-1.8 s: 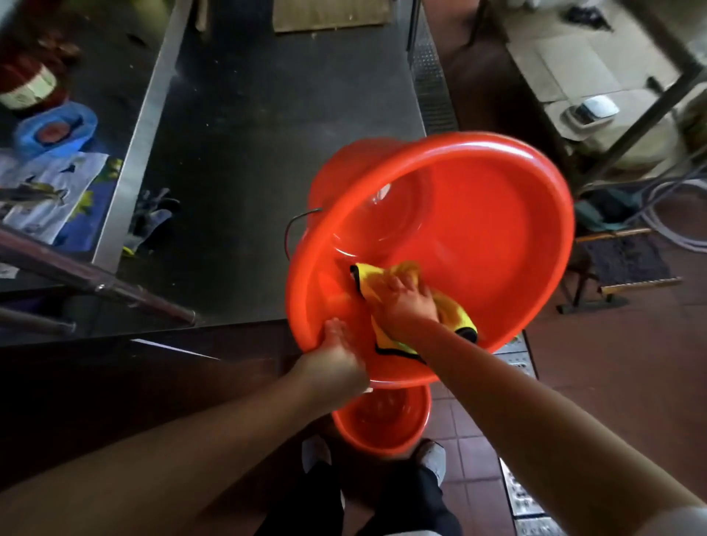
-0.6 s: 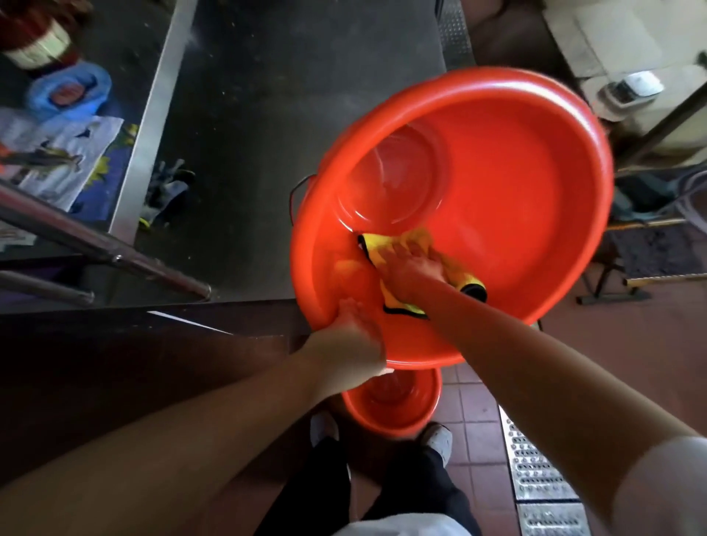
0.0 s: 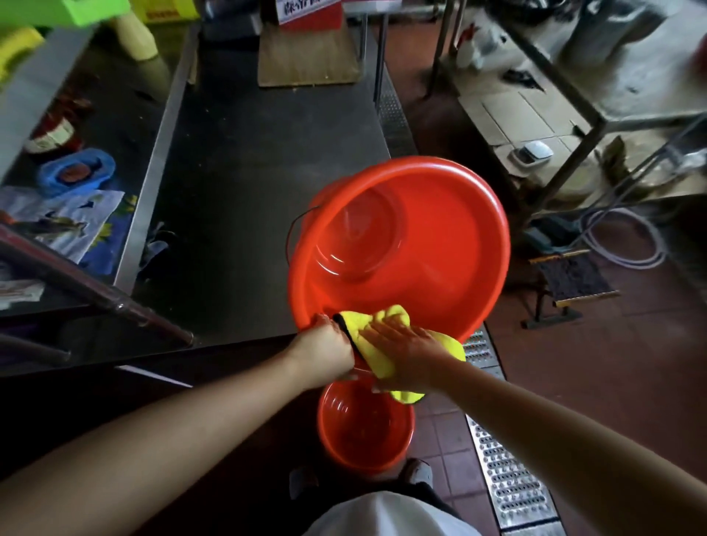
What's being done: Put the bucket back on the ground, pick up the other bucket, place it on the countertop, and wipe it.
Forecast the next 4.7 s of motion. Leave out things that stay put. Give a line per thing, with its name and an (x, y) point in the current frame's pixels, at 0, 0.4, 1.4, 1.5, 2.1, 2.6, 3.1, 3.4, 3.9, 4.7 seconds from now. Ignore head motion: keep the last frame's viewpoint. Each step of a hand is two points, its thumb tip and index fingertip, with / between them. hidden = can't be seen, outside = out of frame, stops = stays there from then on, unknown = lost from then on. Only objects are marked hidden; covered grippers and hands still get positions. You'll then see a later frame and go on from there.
red plastic bucket with wire handle: (398, 260) (371, 253) (374, 250) (376, 253) (389, 262) (392, 265) (396, 269) (391, 270) (388, 269) (383, 252)
yellow cloth with black trim: (400, 350) (423, 321) (403, 336) (399, 340) (400, 318) (392, 317) (385, 316) (405, 363) (390, 335) (386, 328)
left hand: (344, 362)/(331, 335) (311, 354)/(297, 319) (342, 384)/(320, 353) (338, 381)/(314, 355) (315, 382)/(309, 359) unknown
right hand: (373, 391)/(364, 326) (418, 358)/(394, 325) (361, 334)/(354, 311) (367, 336)/(355, 312) (363, 312)/(360, 292) unknown

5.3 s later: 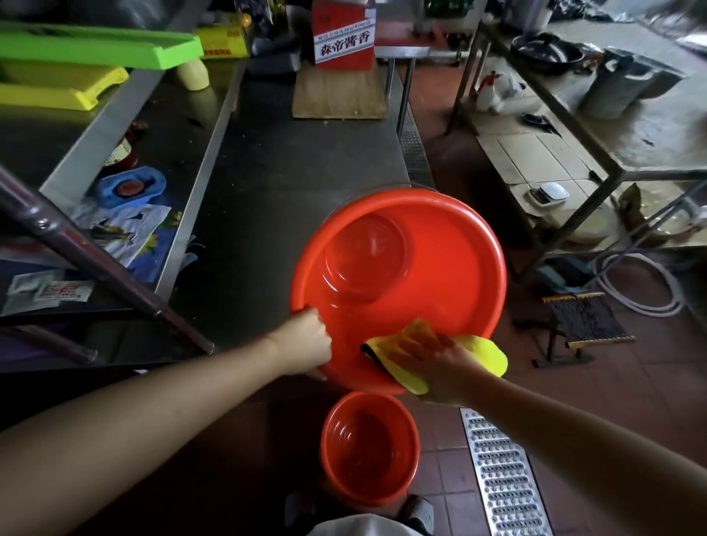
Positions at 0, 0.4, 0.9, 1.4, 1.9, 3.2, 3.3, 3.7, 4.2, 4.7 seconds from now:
red plastic bucket with wire handle: (399, 287) (386, 281) (390, 290) (400, 292) (406, 301) (404, 291) (408, 293) (410, 282) (399, 289) (379, 283)
yellow cloth with black trim: (434, 356) (432, 351) (430, 351) (398, 355) (391, 337) (399, 351) (392, 343) (386, 329) (404, 384) (430, 354)
left hand: (325, 376)/(313, 345) (374, 396)/(350, 344) (336, 409)/(324, 379) (345, 407)/(335, 385) (345, 420)/(329, 378) (333, 412)/(332, 386) (331, 407)/(332, 381) (331, 386)/(330, 371) (346, 401)/(326, 367) (311, 367)/(303, 335)
right hand: (422, 404)/(397, 356) (422, 389)/(400, 355) (392, 350)/(375, 327) (362, 343)/(359, 324) (361, 328)/(357, 311) (366, 336)/(362, 318) (363, 329)/(359, 312) (357, 319)/(355, 309) (370, 418)/(367, 350) (436, 410)/(402, 362)

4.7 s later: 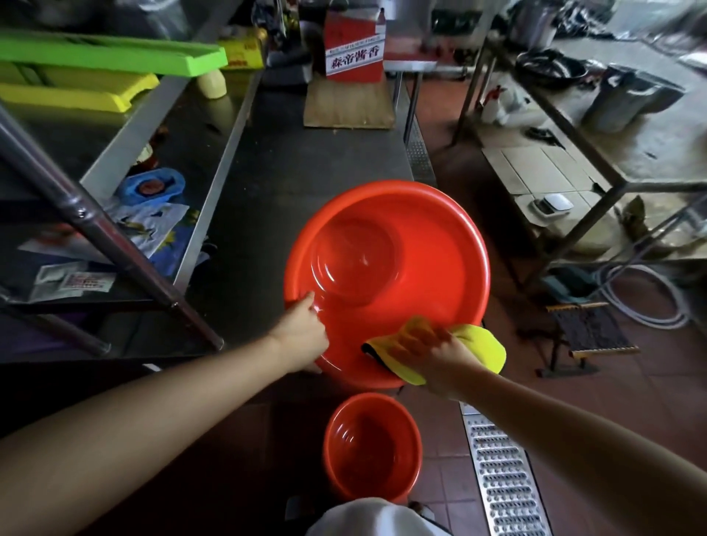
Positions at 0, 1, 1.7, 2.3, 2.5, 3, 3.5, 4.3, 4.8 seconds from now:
red plastic bucket with wire handle: (387, 282) (398, 292) (406, 300) (396, 293) (395, 296) (394, 295) (388, 279) (384, 280) (376, 284)
yellow cloth with black trim: (435, 351) (393, 369) (391, 343) (400, 356) (417, 386) (404, 361) (381, 331) (404, 367) (430, 346)
left hand: (321, 361)/(313, 330) (354, 417)/(332, 381) (337, 416)/(330, 384) (369, 400)/(346, 366) (364, 405)/(344, 377) (360, 416)/(345, 388) (357, 398)/(337, 376) (357, 390)/(323, 366) (348, 388)/(331, 342)
right hand: (441, 406)/(408, 360) (362, 360)/(356, 335) (360, 332)/(358, 318) (363, 347)/(360, 327) (379, 372)/(370, 348) (366, 348)/(363, 327) (348, 323)/(348, 314) (384, 409)/(364, 348) (428, 391)/(402, 358)

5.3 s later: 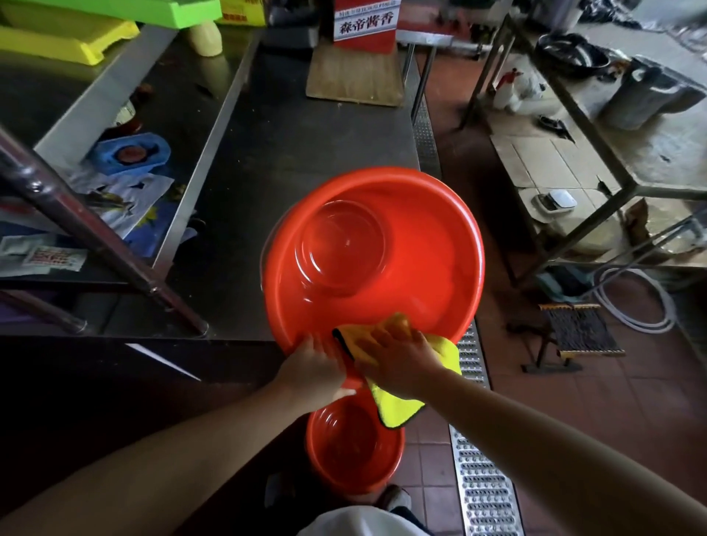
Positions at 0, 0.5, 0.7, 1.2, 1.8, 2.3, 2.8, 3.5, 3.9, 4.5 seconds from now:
red plastic bucket with wire handle: (373, 274) (372, 275) (377, 280) (381, 286) (378, 291) (375, 286) (389, 287) (373, 283) (366, 285) (360, 276)
yellow cloth with black trim: (400, 365) (381, 364) (402, 339) (372, 325) (382, 362) (387, 362) (360, 326) (399, 364) (417, 357) (382, 376)
left hand: (338, 414)/(312, 372) (344, 398)/(311, 360) (345, 412)/(313, 379) (344, 412)/(320, 378) (329, 391)/(310, 388) (339, 412)/(314, 389) (317, 405)/(307, 386) (316, 388)/(292, 360) (315, 397)/(309, 343) (313, 394)/(294, 377)
right hand: (356, 364)/(358, 336) (340, 352)/(339, 327) (364, 329)/(363, 309) (341, 320)/(340, 307) (342, 349)/(343, 328) (349, 351)/(348, 325) (331, 316)/(331, 302) (374, 409)/(354, 349) (408, 406)/(385, 361) (342, 364)/(341, 340)

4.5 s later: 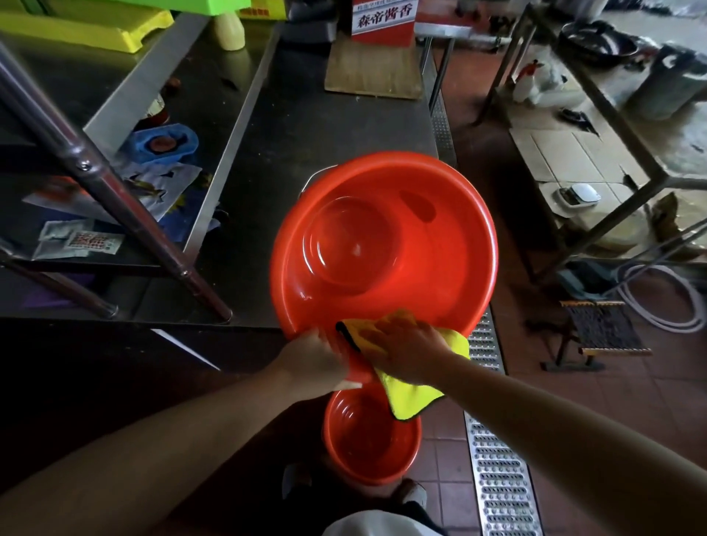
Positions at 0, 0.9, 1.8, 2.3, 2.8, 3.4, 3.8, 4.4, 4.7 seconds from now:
red plastic bucket with wire handle: (383, 262) (395, 264) (390, 279) (389, 286) (391, 282) (391, 276) (387, 269) (395, 280) (399, 287)
yellow cloth with black trim: (405, 361) (399, 317) (402, 364) (389, 340) (384, 331) (424, 351) (436, 340) (431, 340) (410, 346)
left hand: (337, 377)/(319, 360) (360, 392)/(331, 362) (355, 392)/(342, 349) (350, 420)/(333, 377) (351, 410)/(330, 378) (334, 383)/(328, 337) (345, 380)/(339, 337) (356, 394)/(339, 362) (343, 394)/(337, 372)
right hand: (366, 349)/(363, 326) (365, 309)/(364, 301) (357, 345)/(360, 328) (352, 328)/(353, 310) (347, 325)/(347, 306) (419, 407)/(394, 358) (435, 390)/(407, 348) (394, 335)/(390, 313) (376, 341)/(367, 314)

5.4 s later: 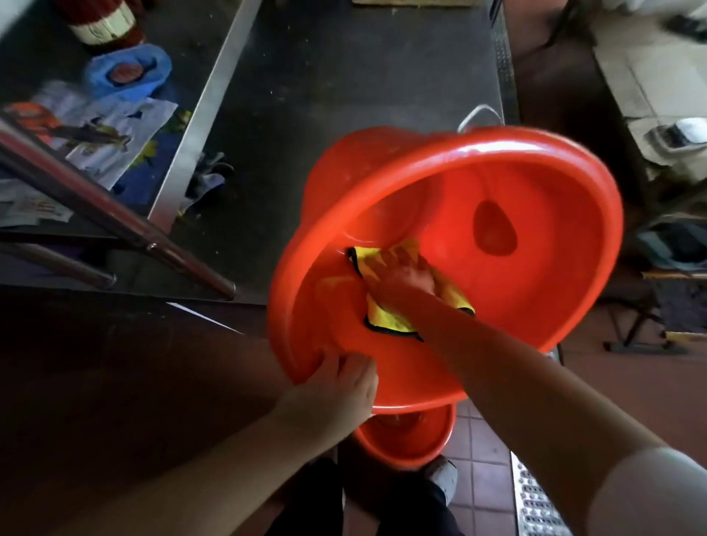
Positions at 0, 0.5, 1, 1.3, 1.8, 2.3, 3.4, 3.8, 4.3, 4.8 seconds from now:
red plastic bucket with wire handle: (440, 265) (429, 269) (436, 259) (447, 266) (441, 271) (423, 258) (430, 265) (442, 263) (447, 264) (439, 271)
yellow cloth with black trim: (408, 290) (430, 360) (423, 321) (404, 295) (432, 401) (491, 353) (448, 338) (437, 314) (405, 291) (447, 400)
left hand: (350, 382)/(348, 378) (362, 412)/(343, 386) (353, 386)/(347, 373) (337, 382)/(339, 370) (339, 409)/(330, 377) (310, 360)/(317, 318) (368, 419)/(350, 382) (374, 414)/(358, 379) (354, 388)/(352, 382) (372, 423)/(357, 381)
right hand: (370, 275)/(370, 260) (382, 344)/(381, 306) (380, 299)/(381, 274) (369, 279)/(369, 262) (378, 418)/(385, 346) (483, 414)/(446, 359) (404, 331)/(389, 295) (395, 304)/(389, 273) (369, 276)/(363, 257) (401, 379)/(395, 334)

